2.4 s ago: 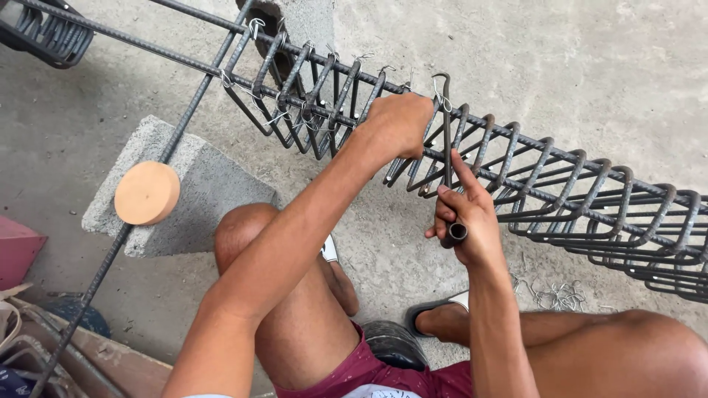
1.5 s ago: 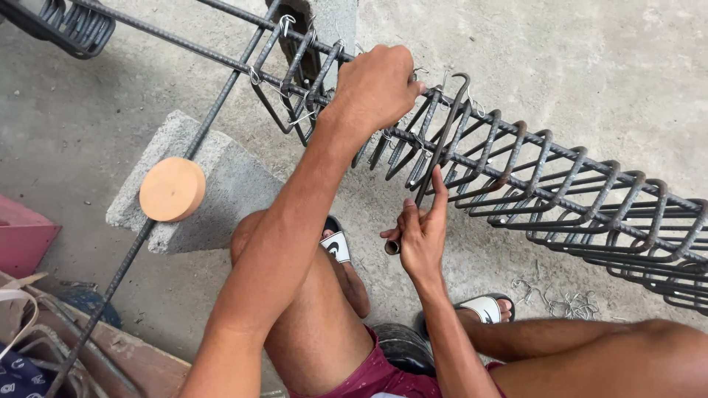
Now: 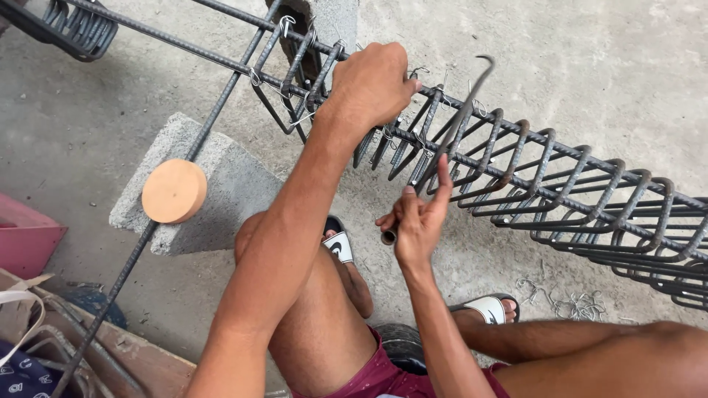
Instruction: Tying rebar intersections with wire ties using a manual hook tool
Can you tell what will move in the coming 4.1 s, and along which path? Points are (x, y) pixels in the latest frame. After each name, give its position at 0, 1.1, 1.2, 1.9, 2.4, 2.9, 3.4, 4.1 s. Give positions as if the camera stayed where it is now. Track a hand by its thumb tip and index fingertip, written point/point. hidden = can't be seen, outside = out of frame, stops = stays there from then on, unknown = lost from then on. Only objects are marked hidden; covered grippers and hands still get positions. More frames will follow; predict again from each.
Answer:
steel rebar tying hook with T-handle: (448, 142) (425, 150) (429, 155) (469, 166) (574, 189) (703, 194) (680, 192) (664, 199)
left hand: (413, 85)/(397, 91) (412, 89)/(394, 98) (412, 89)/(393, 97) (414, 92)/(397, 94) (468, 251)/(459, 232) (465, 263)/(463, 260) (504, 285)/(505, 283) (495, 272)/(496, 267)
right hand: (408, 187)/(447, 156) (405, 196)/(427, 160) (406, 196)/(431, 160) (428, 213)/(467, 182) (541, 246)/(577, 208) (686, 234)/outside (670, 239)/(687, 202) (663, 244)/(670, 208)

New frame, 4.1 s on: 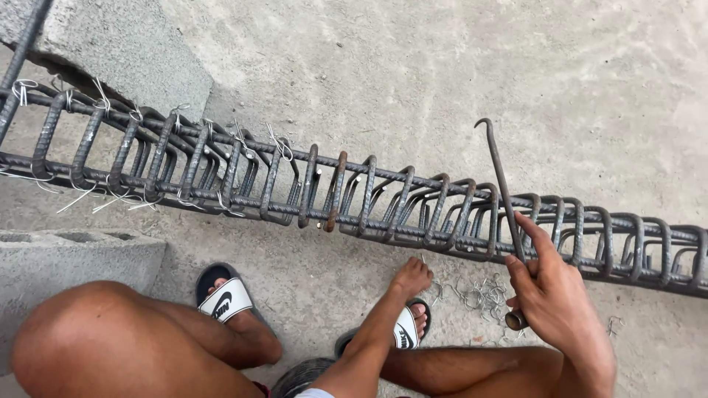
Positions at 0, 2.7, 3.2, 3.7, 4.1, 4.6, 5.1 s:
steel rebar tying hook with T-handle: (509, 210) hidden hidden hidden (580, 219) (514, 202) (492, 190)
folded silver tie wire: hidden (348, 253) (346, 254) (346, 254) (339, 255) (344, 248) (407, 269)
left hand: (423, 277)/(424, 271) (344, 267)/(351, 263) (343, 269)/(351, 264) (341, 266)/(352, 260) (339, 264)/(347, 257) (346, 267)/(346, 268) (408, 279)/(413, 279)

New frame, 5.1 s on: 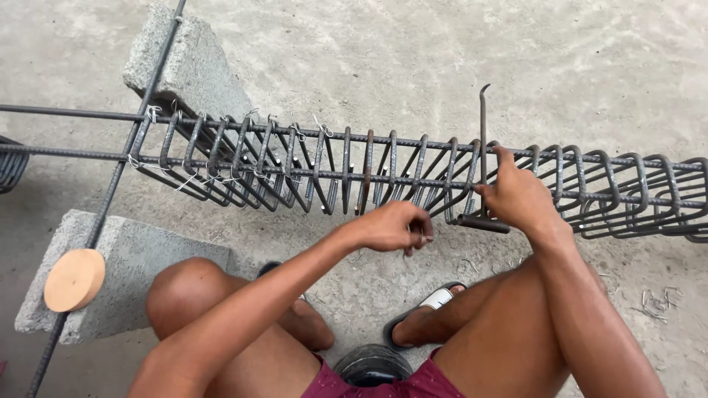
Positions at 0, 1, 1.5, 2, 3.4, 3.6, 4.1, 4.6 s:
steel rebar tying hook with T-handle: (483, 160) (456, 129) stops
folded silver tie wire: (421, 232) (397, 158) (398, 148) (396, 166) (376, 157) (380, 166) (377, 149) (376, 154)
left hand: (424, 239)/(428, 241) (379, 151)/(393, 128) (378, 135)/(377, 164) (379, 152)/(371, 180) (350, 139)/(329, 175) (359, 150)/(334, 178) (317, 112)/(378, 161) (357, 141)/(355, 167)
right hand: (480, 189)/(496, 154) (416, 162)/(409, 168) (416, 146)/(429, 191) (409, 169)/(432, 204) (402, 167)/(390, 199) (405, 181)/(404, 211) (417, 161)/(415, 189) (416, 141)/(389, 163)

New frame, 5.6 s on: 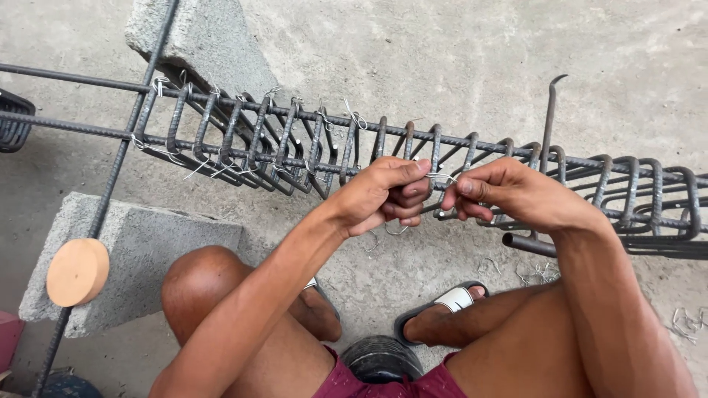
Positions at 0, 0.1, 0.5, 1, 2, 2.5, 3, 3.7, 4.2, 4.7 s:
folded silver tie wire: (441, 176) (439, 182) (436, 178) (424, 166) (447, 123) (417, 119) (409, 130) (415, 150) (419, 125) (446, 126)
left hand: (426, 162)/(400, 192) (427, 171)/(395, 196) (427, 169)/(400, 196) (422, 159)/(386, 192) (444, 120)/(403, 144) (422, 109)/(385, 143) (413, 107)/(370, 144) (429, 131)/(387, 151) (429, 93)/(388, 130) (451, 98)/(420, 136)
right hand: (459, 186)/(448, 211) (456, 193)/(448, 222) (456, 180)/(442, 210) (431, 165)/(445, 201) (454, 126)/(488, 159) (423, 118)/(457, 163) (431, 139)/(413, 144) (446, 175)/(422, 166) (434, 141)/(417, 149) (458, 134)/(459, 163)

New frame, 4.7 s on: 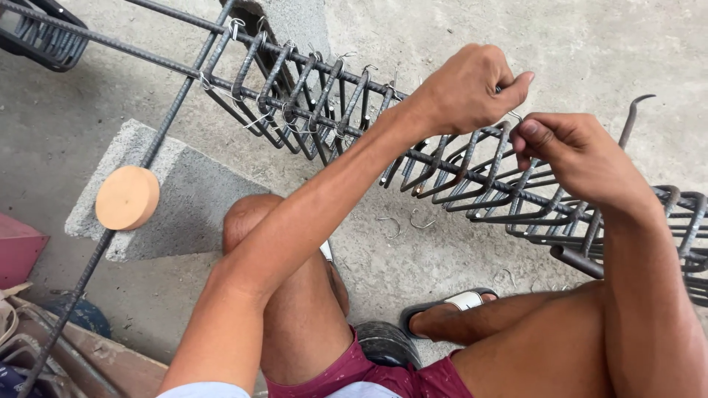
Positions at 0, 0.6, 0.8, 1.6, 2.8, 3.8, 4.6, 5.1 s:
folded silver tie wire: (513, 114) (515, 109) (517, 109) (503, 108) (482, 105) (491, 127) (506, 135) (508, 125)
left hand: (528, 86)/(486, 119) (530, 74)/(483, 115) (535, 73)/(489, 114) (511, 73)/(468, 113) (467, 78)/(428, 120) (492, 112)/(458, 152) (502, 122)/(491, 153) (502, 114)/(471, 156)
right hand: (522, 125)/(515, 155) (527, 122)/(521, 155) (534, 122)/(512, 152) (519, 119)/(513, 152) (512, 127)/(496, 158) (499, 138)/(495, 168) (504, 146)/(501, 168) (505, 144)/(480, 152)

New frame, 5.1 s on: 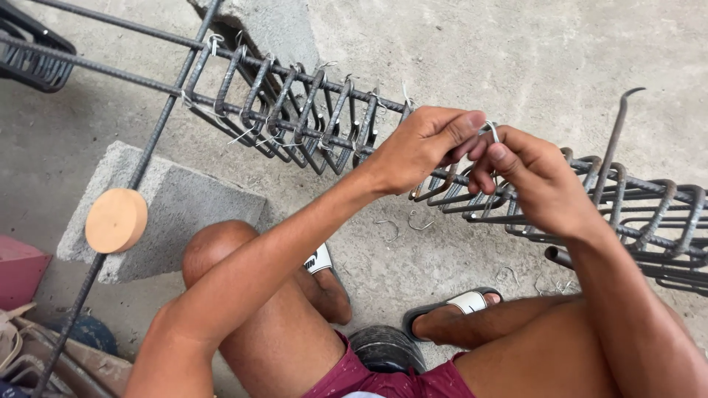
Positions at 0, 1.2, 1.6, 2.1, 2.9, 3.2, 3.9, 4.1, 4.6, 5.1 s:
folded silver tie wire: (492, 130) (477, 125) (493, 118) (481, 138) (462, 124) (465, 134) (422, 219) (418, 200) (412, 187) (410, 175)
left hand: (482, 122)/(456, 164) (473, 96)/(469, 146) (474, 95)/(455, 141) (480, 125)/(442, 158) (465, 86)/(422, 121) (465, 100)/(417, 131) (401, 114)/(382, 122) (396, 124)/(393, 133) (389, 144)/(402, 138) (390, 138)/(402, 138)
right hand: (491, 149)/(467, 157) (470, 153)/(468, 139) (517, 128)/(506, 174) (484, 150)/(497, 195) (476, 147)/(461, 165) (475, 156)/(471, 167) (426, 245)/(419, 234) (419, 222)/(413, 211) (418, 194)/(408, 183) (416, 189)/(406, 181)

